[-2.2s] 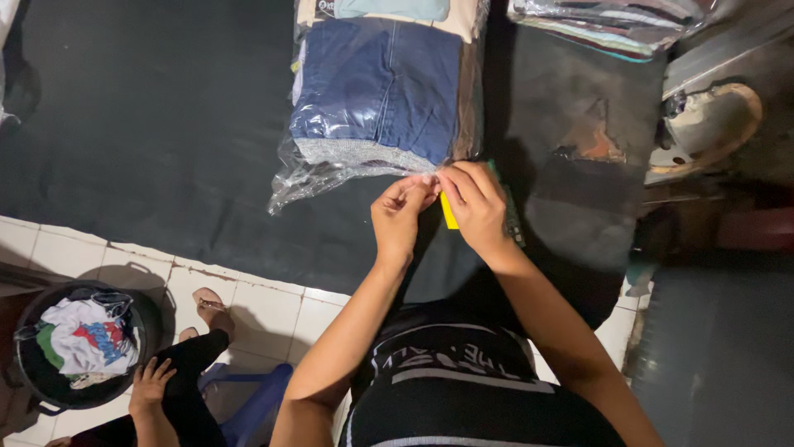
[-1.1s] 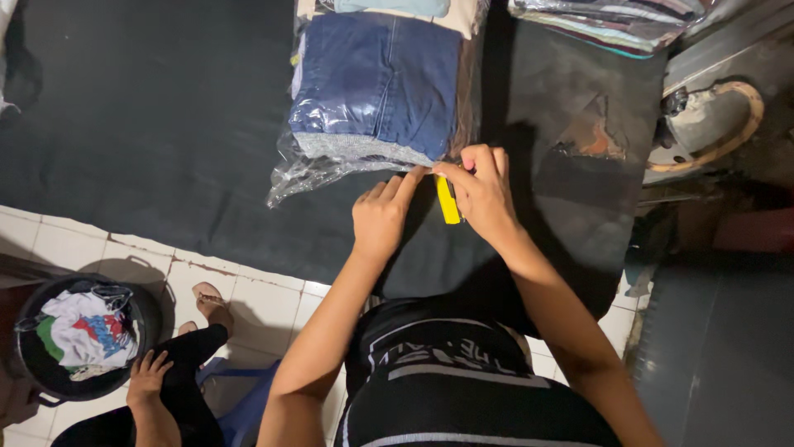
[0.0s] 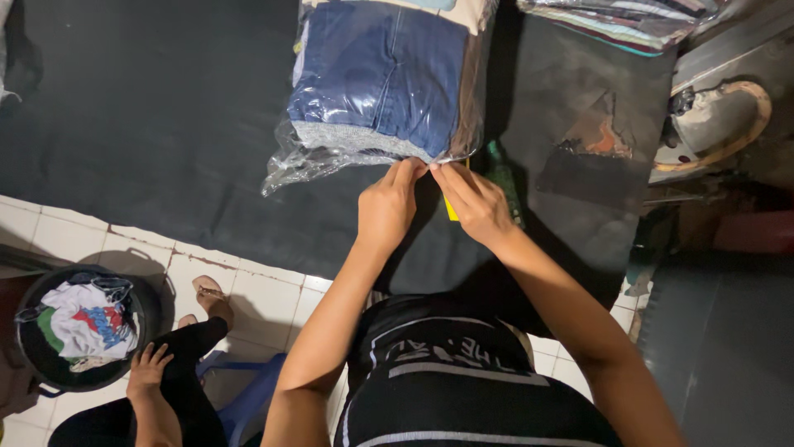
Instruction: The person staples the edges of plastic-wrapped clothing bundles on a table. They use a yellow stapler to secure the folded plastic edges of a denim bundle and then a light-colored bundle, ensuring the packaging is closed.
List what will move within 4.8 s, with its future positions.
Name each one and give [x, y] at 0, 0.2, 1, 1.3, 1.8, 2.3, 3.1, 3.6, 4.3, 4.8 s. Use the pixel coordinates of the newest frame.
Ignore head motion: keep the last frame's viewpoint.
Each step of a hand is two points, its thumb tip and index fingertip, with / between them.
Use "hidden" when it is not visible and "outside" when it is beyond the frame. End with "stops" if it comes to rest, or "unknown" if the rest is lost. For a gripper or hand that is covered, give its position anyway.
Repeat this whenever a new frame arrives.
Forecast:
left hand: [415, 174]/[418, 168] [423, 175]/[422, 165] [418, 179]/[435, 148] [417, 180]/[435, 149] stops
right hand: [450, 188]/[437, 164] [447, 184]/[438, 162] [458, 161]/[453, 152] [456, 160]/[453, 152] [456, 167]/[461, 155] [451, 203]/[468, 166] [469, 159]/[446, 162] [462, 152]/[446, 160] [459, 166]/[444, 159] [456, 160]/[443, 160]

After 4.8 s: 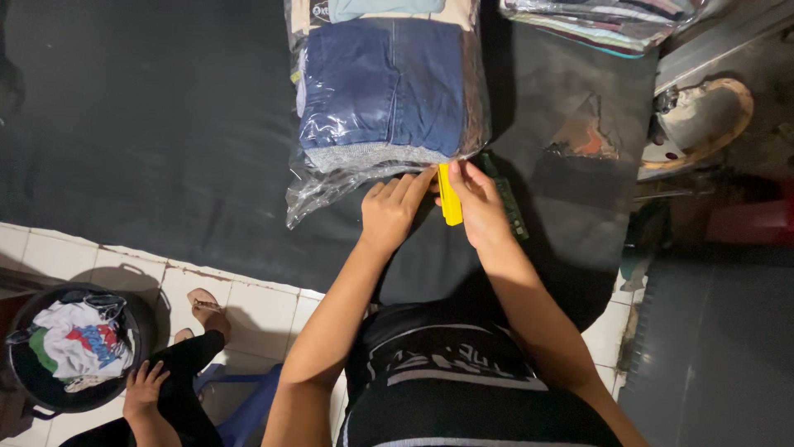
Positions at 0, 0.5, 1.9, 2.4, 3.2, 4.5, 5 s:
plastic-wrapped bundle of denim and light clothes: [387, 55] [387, 54] [384, 54] [384, 54] [381, 59] [404, 47] [322, 67]
yellow stapler: [450, 194] [448, 198] [444, 202] [437, 199] [454, 212] [510, 226] [510, 226]
left hand: [420, 186]/[430, 161] [425, 185]/[428, 162] [414, 184]/[415, 167] [413, 187]/[414, 172] [350, 189]/[311, 161] [393, 180]/[447, 119] [380, 177]/[410, 131]
right hand: [453, 166]/[440, 166] [465, 172]/[445, 171] [461, 176]/[436, 175] [449, 173]/[433, 172] [438, 221]/[454, 186] [457, 139]/[490, 106] [429, 135]/[445, 85]

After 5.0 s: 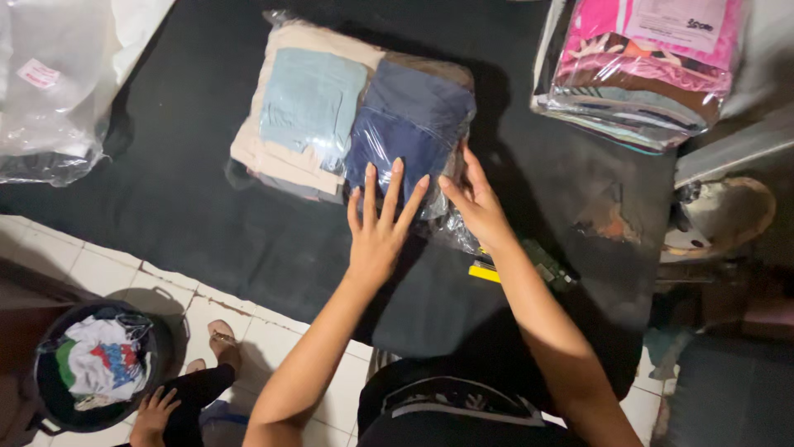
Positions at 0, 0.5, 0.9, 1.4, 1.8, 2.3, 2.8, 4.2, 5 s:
left hand: [397, 215]/[425, 177] [420, 252]/[453, 179] [428, 210]/[452, 181] [426, 214]/[451, 188] [429, 214]/[451, 188] [435, 207]/[448, 189] [431, 208]/[447, 192] [437, 214]/[461, 189] [441, 211]/[453, 189]
right hand: [442, 182]/[460, 141] [459, 203]/[460, 189] [459, 214]/[458, 192] [481, 199]/[470, 191] [448, 216]/[451, 203] [448, 225]/[449, 209] [446, 214]/[446, 201] [434, 236]/[449, 213] [450, 239]/[450, 235]

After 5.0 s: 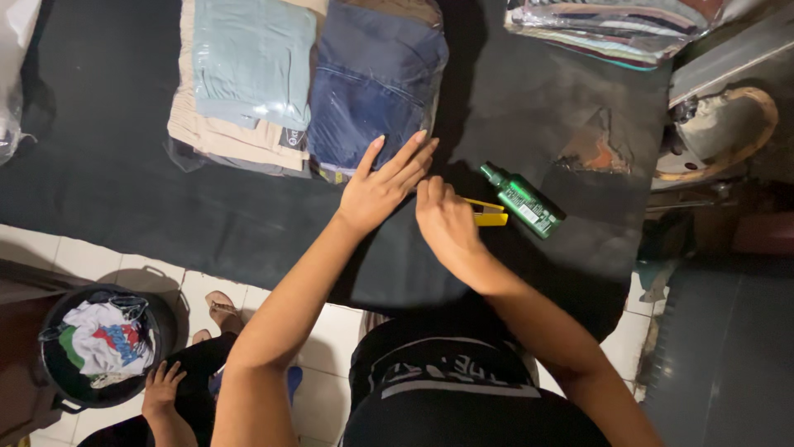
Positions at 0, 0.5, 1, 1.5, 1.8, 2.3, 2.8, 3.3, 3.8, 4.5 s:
left hand: [417, 171]/[428, 145] [414, 173]/[421, 156] [414, 168]/[426, 143] [417, 170]/[422, 150] [414, 171]/[417, 157] [402, 189]/[422, 165] [399, 199]/[411, 184] [404, 196]/[411, 181] [396, 201]/[418, 169] [391, 203]/[407, 193]
right hand: [433, 200]/[432, 196] [422, 196]/[417, 189] [431, 204]/[455, 168] [415, 191]/[435, 191] [420, 181]/[425, 200] [424, 192]/[424, 201] [423, 220]/[416, 201] [422, 200]/[417, 185] [411, 195]/[405, 194] [417, 193]/[412, 199]

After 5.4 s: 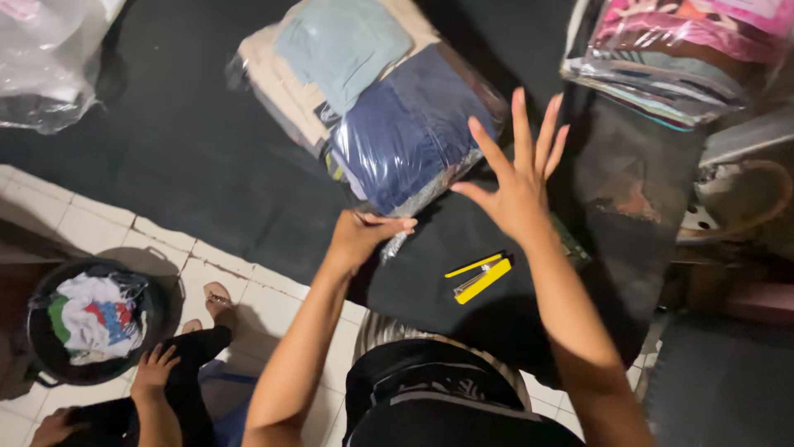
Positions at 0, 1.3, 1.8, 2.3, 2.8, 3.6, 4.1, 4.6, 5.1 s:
plastic-wrapped bundle of denim and light clothes: [372, 89] [412, 92] [421, 98] stops
left hand: [405, 224]/[404, 223] [347, 184]/[345, 183] [382, 207]/[376, 209] [390, 209]/[383, 213] [388, 209]/[381, 215] [386, 216]/[387, 209] [396, 214]/[397, 219] [397, 218]/[404, 211] [404, 216]/[411, 210]
right hand: [459, 186]/[476, 122] [371, 214]/[372, 211] [408, 214]/[400, 211] [396, 223]/[401, 209] [394, 221]/[393, 208] [407, 238]/[412, 215] [403, 223]/[403, 212] stops

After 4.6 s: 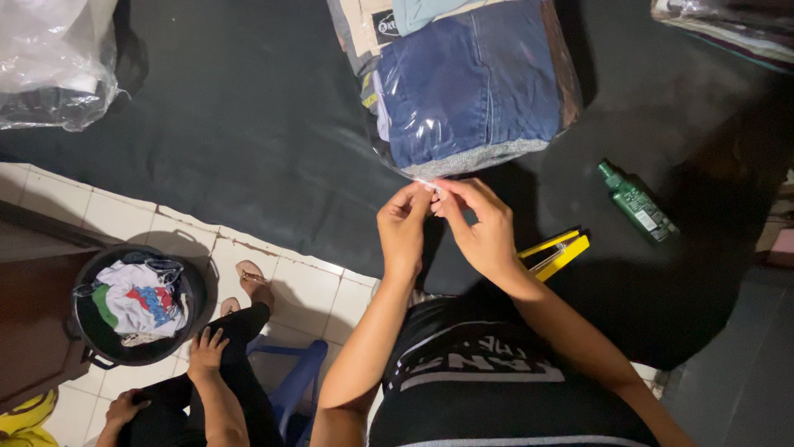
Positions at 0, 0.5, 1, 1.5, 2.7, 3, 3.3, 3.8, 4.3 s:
left hand: [426, 189]/[433, 181] [434, 186]/[441, 179] [443, 189]/[445, 185] [443, 190]/[447, 186] [435, 186]/[435, 178] [439, 183]/[437, 177] [444, 181]/[438, 177] [435, 207]/[442, 184] [423, 187]/[435, 171]
right hand: [443, 196]/[437, 178] [441, 197]/[439, 181] [462, 185]/[455, 169] [459, 197]/[454, 169] [468, 202]/[461, 184] [469, 195]/[458, 174] [467, 188]/[457, 170] [463, 178]/[455, 170] [465, 180]/[456, 173]

